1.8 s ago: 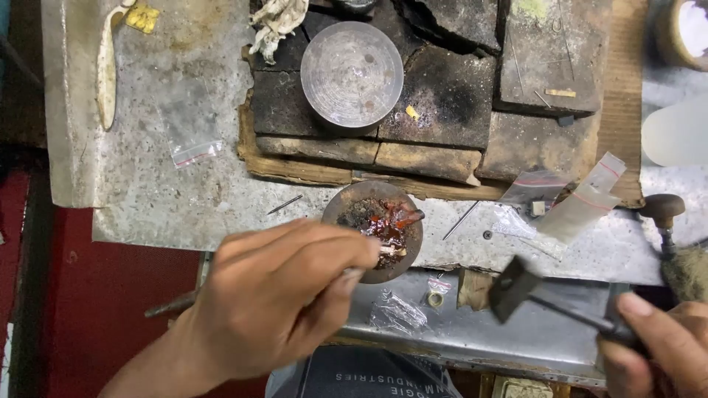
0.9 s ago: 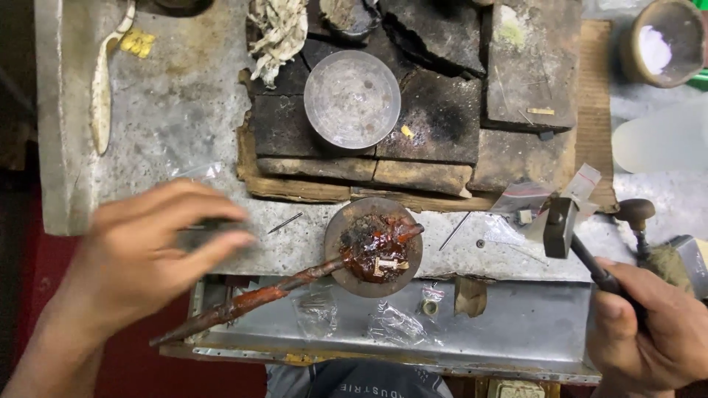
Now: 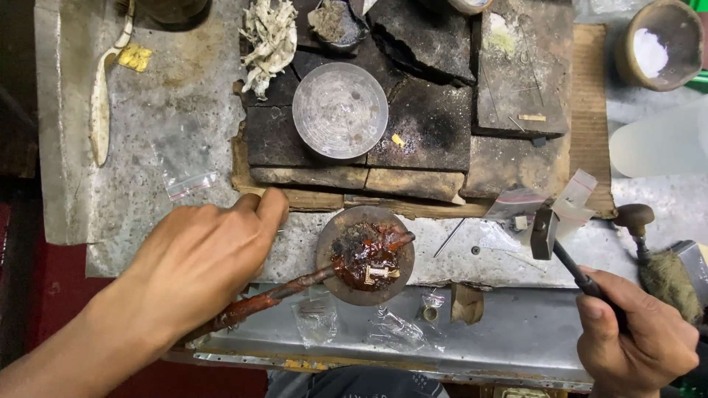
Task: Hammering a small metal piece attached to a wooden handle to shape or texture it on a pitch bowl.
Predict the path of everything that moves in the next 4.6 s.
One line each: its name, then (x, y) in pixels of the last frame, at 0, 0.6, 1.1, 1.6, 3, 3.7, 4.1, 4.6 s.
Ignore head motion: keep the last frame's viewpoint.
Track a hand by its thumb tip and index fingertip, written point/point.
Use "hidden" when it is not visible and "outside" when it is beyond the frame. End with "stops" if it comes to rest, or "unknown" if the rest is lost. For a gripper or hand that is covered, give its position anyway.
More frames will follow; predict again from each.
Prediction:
small hammer with black grip: (570, 265) (571, 274) (567, 273) (553, 276) (461, 315) (469, 295) (461, 293) (459, 298)
small steel punch: (263, 281) (315, 322) (327, 297) (327, 306) hidden hidden hidden hidden
left hand: (226, 229)/(257, 207) (342, 291)/(366, 283) (354, 296)/(370, 275) (376, 281)/(389, 263) (389, 284)/(389, 273) (380, 275)/(387, 270) (374, 272)/(386, 272) (378, 277)/(384, 275)
right hand: (590, 292)/(593, 270) (596, 302)/(592, 276) (591, 301)/(587, 274) (577, 305)/(578, 276) (512, 344)/(519, 302) (520, 332)/(523, 287) (514, 331)/(516, 288) (513, 332)/(516, 291)

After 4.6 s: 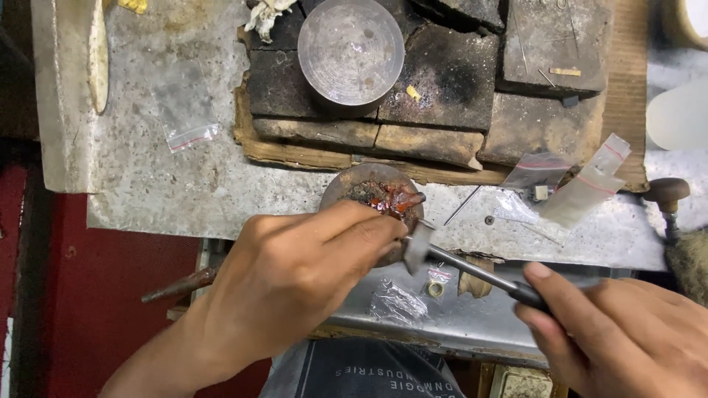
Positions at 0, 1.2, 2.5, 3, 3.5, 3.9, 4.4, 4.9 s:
small hammer with black grip: (470, 269) (546, 226) (543, 214) (544, 209) stops
small steel punch: hidden (185, 212) (249, 205) (127, 145) hidden hidden hidden (229, 263)
thin dark metal pin: hidden hidden (282, 194) (223, 158) (158, 117) stops
wooden handle with pitch and metal piece: (394, 203) (394, 203) (394, 203) (394, 203) (394, 203) (394, 203) (291, 241) (309, 257)
left hand: (386, 236)/(392, 235) (230, 204)/(230, 180) (277, 205)/(274, 192) (161, 141)/(147, 125) (127, 158)/(160, 140) (129, 302)/(169, 270) (181, 245)/(208, 229) (233, 293)/(240, 278)
right hand: (526, 305)/(534, 263) (570, 252)/(577, 239) (564, 233)/(573, 223) (566, 234)/(574, 213) (567, 234)/(573, 213) (566, 232)/(571, 216) stops

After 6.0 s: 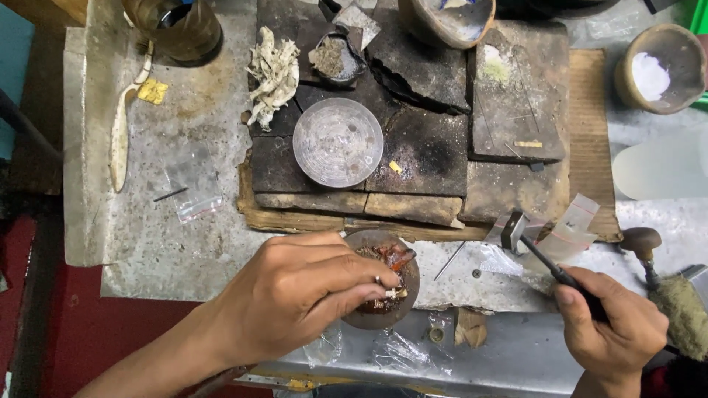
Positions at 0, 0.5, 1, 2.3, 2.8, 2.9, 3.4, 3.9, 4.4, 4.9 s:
small hammer with black grip: (544, 260) (581, 281) (583, 273) (546, 273) (489, 353) (469, 336) (492, 356) (468, 333) (547, 334) (535, 324)
small steel punch: (377, 280) (381, 284) (380, 281) (387, 290) (396, 304) (396, 305) (395, 307) (394, 303) (378, 290) (380, 290)
left hand: (379, 291)/(393, 279) (378, 295)/(390, 280) (377, 289)/(388, 280) (379, 285)/(386, 289) (384, 288)/(386, 300) (385, 292)/(390, 288) (382, 291)/(385, 300) (380, 289)/(387, 290) (373, 289)/(384, 288) (373, 287)/(381, 288)
right hand: (565, 282)/(570, 270) (605, 314)/(602, 295) (605, 305)/(605, 284) (572, 294)/(579, 277) (551, 376)/(561, 324) (529, 370)/(538, 324) (552, 390)/(558, 331) (527, 377)/(533, 320) (598, 375)/(611, 320) (588, 368)/(595, 310)

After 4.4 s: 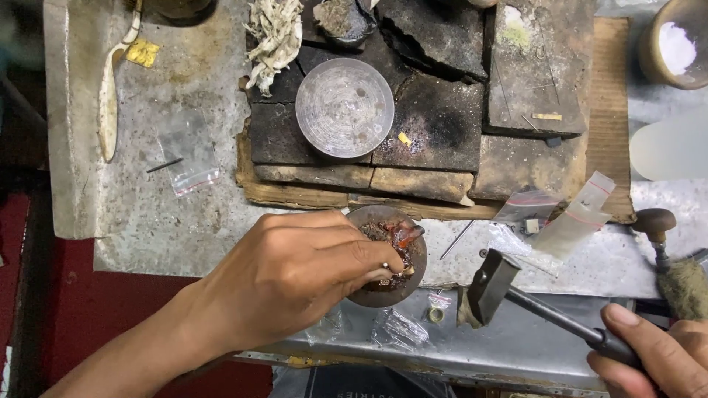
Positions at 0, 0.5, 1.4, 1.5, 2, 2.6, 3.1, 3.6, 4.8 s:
small hammer with black grip: (551, 315) (540, 306) (514, 313) (506, 317) (506, 350) (476, 319) (522, 322) (520, 311) (483, 341)
small steel punch: (386, 266) (388, 266) (393, 272) (395, 275) (400, 281) (401, 284) (384, 268) (386, 269) (398, 288)
left hand: (381, 265)/(393, 264) (381, 263)/(389, 264) (365, 251)/(388, 265) (362, 250)/(390, 268) (379, 262)/(388, 269) (387, 267)/(388, 270) (373, 263)/(389, 262) (373, 257)/(381, 264) (367, 261)/(384, 274)
right hand: (601, 356)/(618, 302) (592, 349)/(603, 292) (570, 355)/(582, 299) (563, 359)/(575, 297) (556, 367)/(572, 312) (541, 360)/(546, 306) (585, 358)/(591, 301) (575, 345)/(585, 295) (539, 372)/(550, 313)

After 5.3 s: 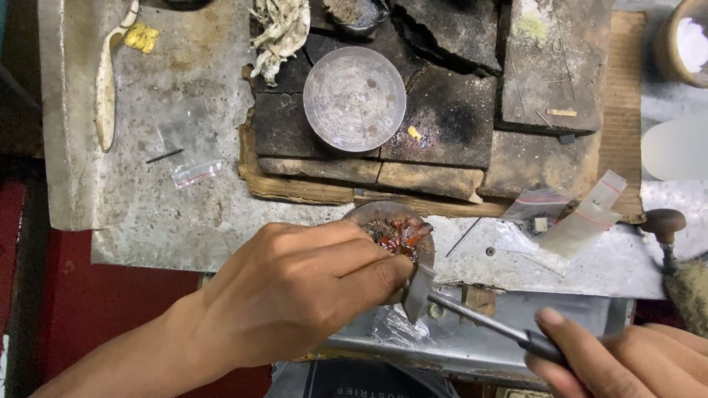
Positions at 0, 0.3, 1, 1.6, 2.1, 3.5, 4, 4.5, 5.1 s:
small hammer with black grip: (478, 317) (504, 334) (542, 310) (529, 307) (509, 316) (512, 334) (579, 303) (588, 290) (581, 291)
small steel punch: (405, 283) (404, 287) (390, 267) (392, 269) (397, 276) (397, 283) (381, 270) (387, 279) (391, 279)
right hand: (541, 355)/(549, 308) (563, 354)/(570, 307) (593, 349)/(604, 297) (585, 348)/(593, 297) (577, 358)/(582, 291) (581, 364)/(586, 307) (620, 339)/(628, 299) (628, 329)/(636, 293) (624, 333)/(632, 294)

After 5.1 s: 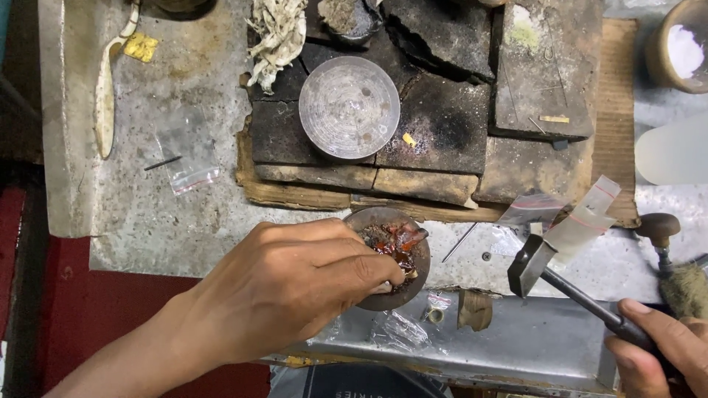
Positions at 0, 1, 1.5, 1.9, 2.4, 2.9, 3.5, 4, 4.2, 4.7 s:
small hammer with black grip: (580, 296) (505, 375) (491, 351) (524, 345) (531, 328) (529, 324) (523, 322) (508, 327) (501, 342) (492, 343)
small steel punch: (388, 284) (400, 301) (399, 302) (388, 283) (388, 283) (392, 284) (392, 283) (398, 287) (399, 290) (400, 296)
left hand: (379, 273)/(392, 275) (371, 268)/(389, 283) (382, 273)/(383, 289) (373, 272)/(389, 276) (376, 274)/(387, 273) (370, 267)/(390, 270) (363, 264)/(387, 271) (378, 273)/(389, 273) (373, 265)/(387, 278) (384, 275)/(379, 287)
right hand: (623, 339)/(630, 300) outside/(569, 332) (542, 373)/(553, 331) (573, 378)/(593, 318) (581, 372)/(594, 309) (585, 370)/(594, 306) (578, 370)/(584, 306) (568, 371)/(574, 305) (562, 366)/(571, 312) (544, 370)/(553, 319)

